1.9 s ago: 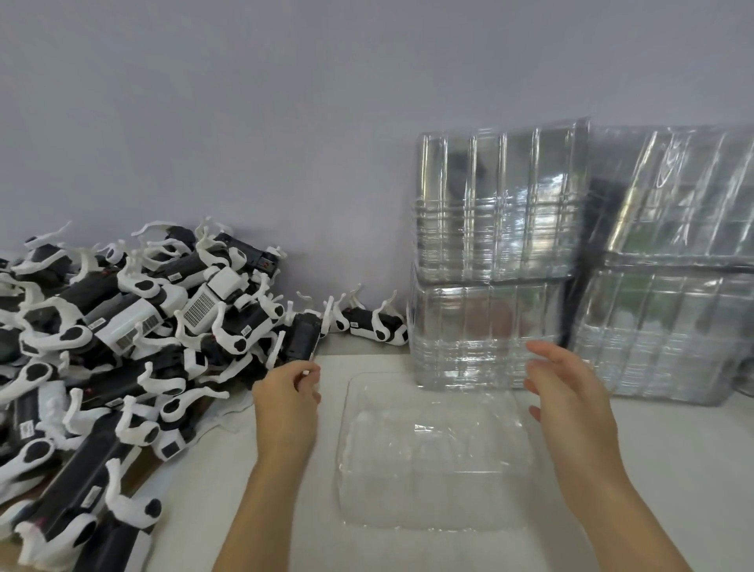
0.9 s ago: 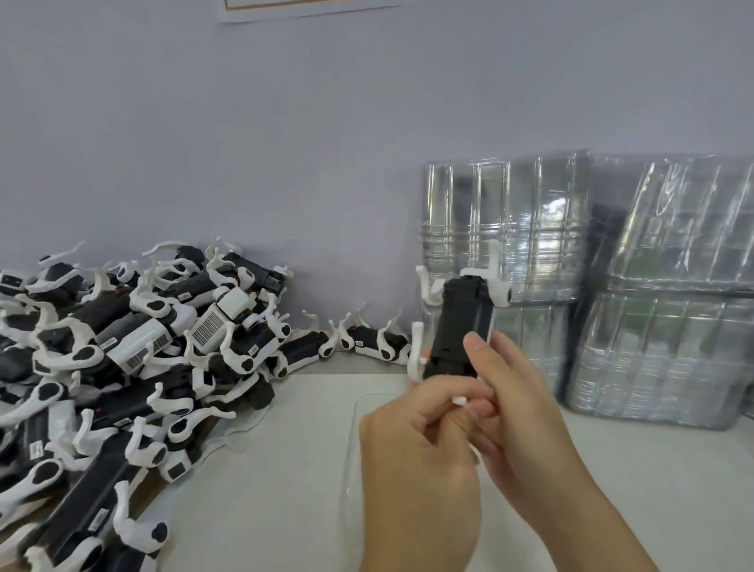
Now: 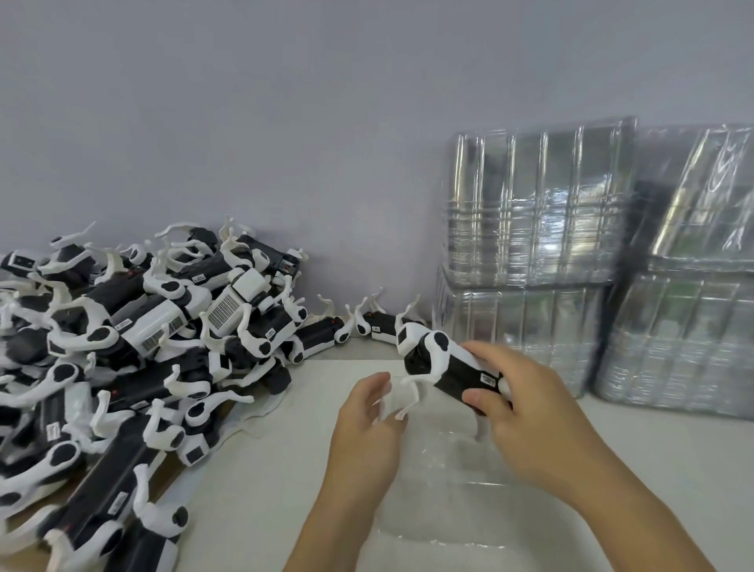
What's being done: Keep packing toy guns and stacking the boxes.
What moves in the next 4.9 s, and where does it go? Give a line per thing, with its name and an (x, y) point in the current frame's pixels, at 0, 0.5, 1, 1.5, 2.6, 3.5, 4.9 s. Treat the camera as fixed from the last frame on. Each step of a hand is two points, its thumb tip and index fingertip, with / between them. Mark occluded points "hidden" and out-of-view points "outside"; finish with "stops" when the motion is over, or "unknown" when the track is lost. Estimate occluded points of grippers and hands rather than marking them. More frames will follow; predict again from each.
black and white toy robot dog: (457, 369) (459, 403) (453, 412) (456, 413) (452, 410) (451, 424) (445, 424)
left hand: (399, 409)/(397, 371) (396, 413)/(400, 371) (400, 408)/(395, 374) (401, 379)/(411, 389) (394, 387)/(404, 386) (399, 417)/(404, 386) (394, 426)/(401, 387)
right hand: (465, 388)/(443, 355) (477, 411)/(453, 398) (472, 418)/(436, 385) (470, 415)/(438, 377) (445, 419)/(432, 382) (449, 425)/(441, 397) (406, 429)/(403, 401)

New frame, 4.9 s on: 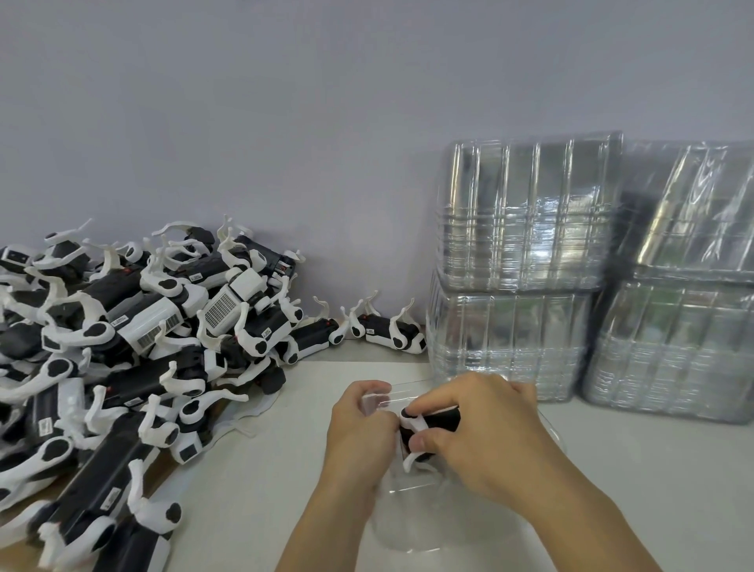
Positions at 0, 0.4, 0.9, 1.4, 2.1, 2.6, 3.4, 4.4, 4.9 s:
black and white toy robot dog: (438, 423) (438, 425) (450, 425) (449, 428) (446, 428) (444, 426) (446, 426) (471, 426) (474, 427)
clear plastic blister tray: (445, 472) (446, 474) (457, 465) (454, 466) (455, 465) (453, 462) (449, 461) (465, 479) (467, 478)
left hand: (388, 426)/(395, 387) (386, 426)/(395, 386) (388, 420)/(395, 384) (386, 415)/(395, 383) (382, 417)/(391, 380) (381, 413)/(389, 379) (385, 407)/(392, 374) (438, 440)/(482, 459) (436, 430)/(481, 451)
right hand: (400, 428)/(397, 401) (399, 441)/(404, 394) (478, 405)/(475, 384) (480, 397)/(475, 394) (496, 401)/(485, 378) (488, 400)/(479, 380) (479, 394)/(476, 387) (495, 425)/(489, 456) (476, 424)/(492, 472)

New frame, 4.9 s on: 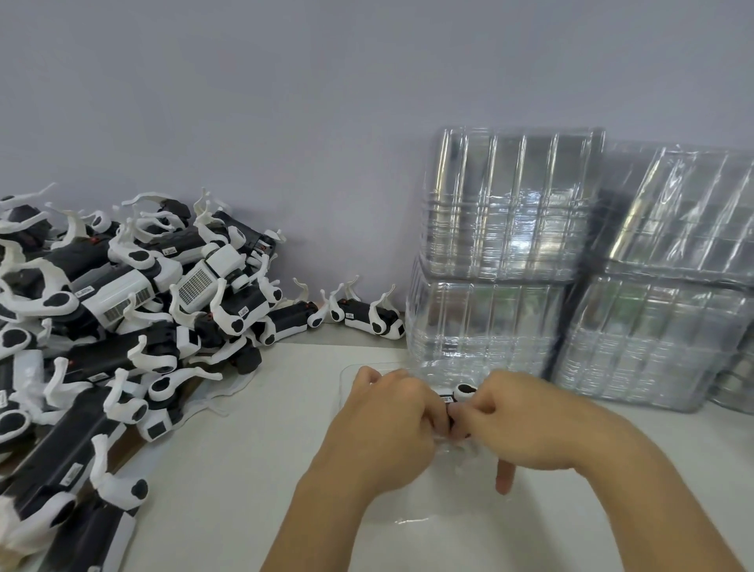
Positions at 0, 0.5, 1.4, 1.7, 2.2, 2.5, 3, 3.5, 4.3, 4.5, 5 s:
black and white toy robot dog: (448, 409) (430, 414) (412, 409) (424, 412) (423, 407) (422, 407) (424, 411) (432, 409) (440, 303) (432, 300) (381, 265)
clear plastic blister tray: (438, 458) (435, 451) (419, 453) (423, 442) (425, 440) (426, 440) (427, 441) (432, 439) (462, 321) (453, 315) (400, 261)
left hand: (411, 411)/(453, 432) (375, 372)/(414, 370) (359, 369)/(374, 360) (360, 373)/(375, 362) (360, 370)/(376, 358) (359, 369)/(375, 357) (394, 379)/(384, 351) (480, 471)/(443, 384) (479, 394)/(445, 299) (465, 384)/(430, 305) (429, 304)/(382, 253)
right hand: (450, 406)/(463, 452) (478, 391)/(464, 386) (377, 435)/(374, 400) (429, 387)/(417, 368) (463, 416)/(458, 381) (460, 383)/(454, 361) (464, 372)/(470, 344) (462, 370)/(468, 344) (562, 282)/(524, 277) (520, 314)/(503, 275) (522, 304)/(508, 289)

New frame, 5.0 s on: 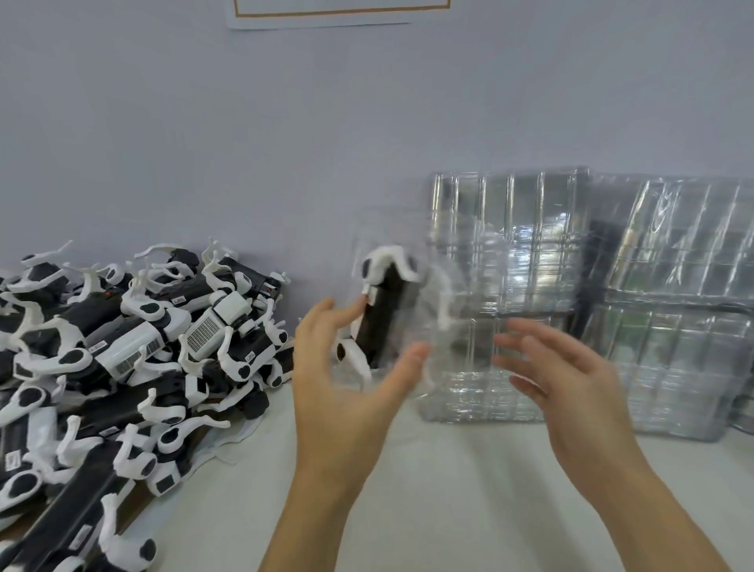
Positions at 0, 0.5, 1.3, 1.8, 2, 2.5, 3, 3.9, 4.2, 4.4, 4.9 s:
black and white toy robot dog: (379, 314) (358, 334) (364, 337) (369, 341) (393, 356) (414, 369) (416, 375) (349, 350) (367, 352) (405, 367) (458, 450)
clear plastic blister tray: (398, 307) (346, 342) (350, 349) (356, 350) (375, 364) (396, 371) (402, 380) (339, 360) (351, 359) (401, 370) (470, 462)
left hand: (428, 351)/(380, 300) (306, 336)/(349, 340) (299, 350)/(356, 343) (309, 350)/(363, 349) (329, 360)/(382, 357) (367, 364)/(401, 366) (367, 379)/(405, 373) (283, 351)/(357, 347) (313, 354)/(362, 349) (389, 385)/(398, 363) (520, 533)/(479, 414)
right hand: (523, 340)/(508, 325) (402, 387)/(393, 354) (388, 392)/(389, 359) (399, 385)/(393, 366) (417, 359)/(410, 328) (427, 343)/(428, 304) (430, 346)/(435, 322) (394, 371)/(376, 354) (409, 352)/(391, 384) (540, 302)/(481, 330) (476, 410)/(492, 363)

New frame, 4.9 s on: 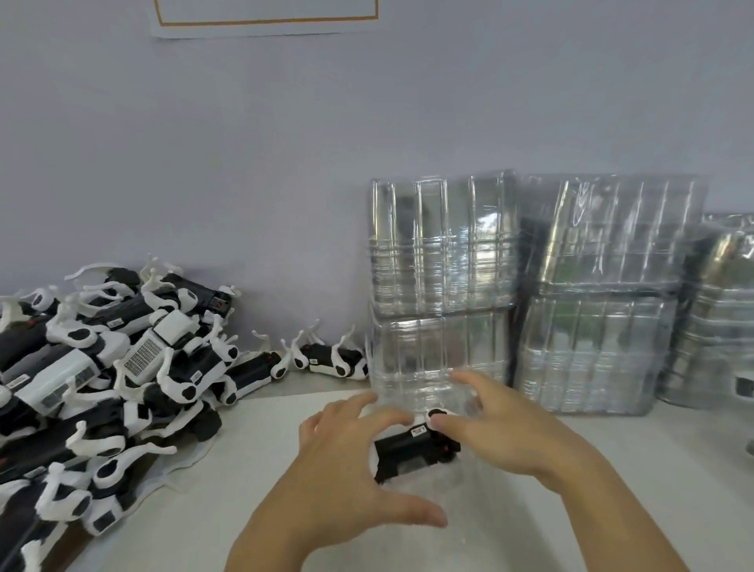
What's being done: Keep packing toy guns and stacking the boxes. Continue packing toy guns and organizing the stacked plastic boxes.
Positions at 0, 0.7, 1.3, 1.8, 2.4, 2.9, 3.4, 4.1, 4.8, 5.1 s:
black and white toy robot dog: (412, 449) (620, 432) stops
clear plastic blister tray: (424, 460) (616, 460) stops
clear plastic blister tray: hidden hidden hidden (625, 196) (625, 196) (636, 195) (638, 169) (656, 35) (392, 361) (379, 440)
left hand: (457, 526)/(424, 413) (378, 390)/(442, 422) (362, 402)/(390, 415) (427, 288)/(420, 264) (485, 203)/(460, 190) (622, 188)/(594, 195) (613, 125)/(608, 130) (590, 160)/(585, 129) (352, 419)/(371, 395) (316, 450)/(353, 430)
right hand: (422, 409)/(440, 362) (435, 367)/(423, 345) (504, 401)/(508, 417) (461, 380)/(441, 372) (465, 380)/(445, 377) (465, 383)/(445, 376) (466, 379)/(452, 369) (463, 383)/(452, 378) (506, 362)/(482, 347) (443, 388)/(427, 377)

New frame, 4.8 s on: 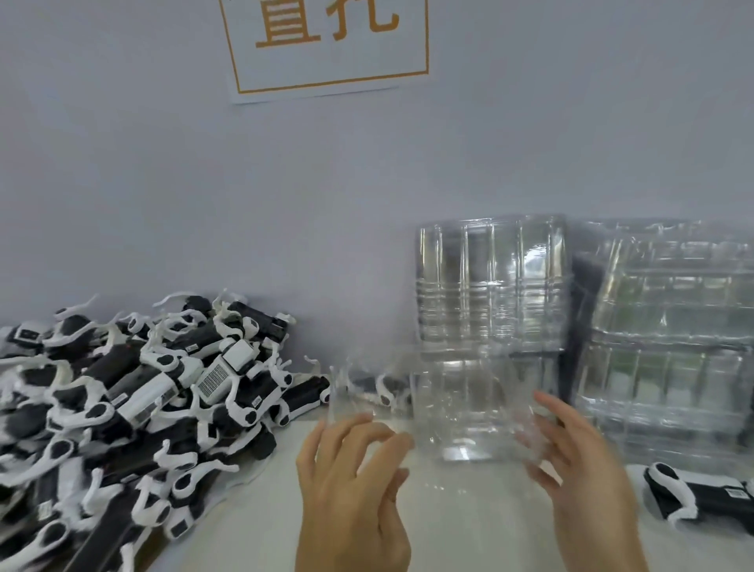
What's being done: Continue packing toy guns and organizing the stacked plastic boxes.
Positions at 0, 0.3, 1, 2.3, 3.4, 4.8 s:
clear plastic blister tray: (436, 407) (422, 485) (335, 445) (373, 488) (373, 520) (393, 520)
black and white toy robot dog: (377, 389) (377, 389) (377, 389) (377, 389) (377, 389) (329, 376)
left hand: (397, 465)/(416, 445) (363, 488)/(397, 474) (281, 475)/(297, 426) (307, 451)/(309, 454) (310, 435)/(306, 414) (289, 395)/(307, 400)
right hand: (554, 413)/(528, 395) (487, 436)/(471, 422) (392, 460)/(394, 432) (447, 468)/(442, 453) (416, 476)/(430, 443) (419, 474)/(431, 442)

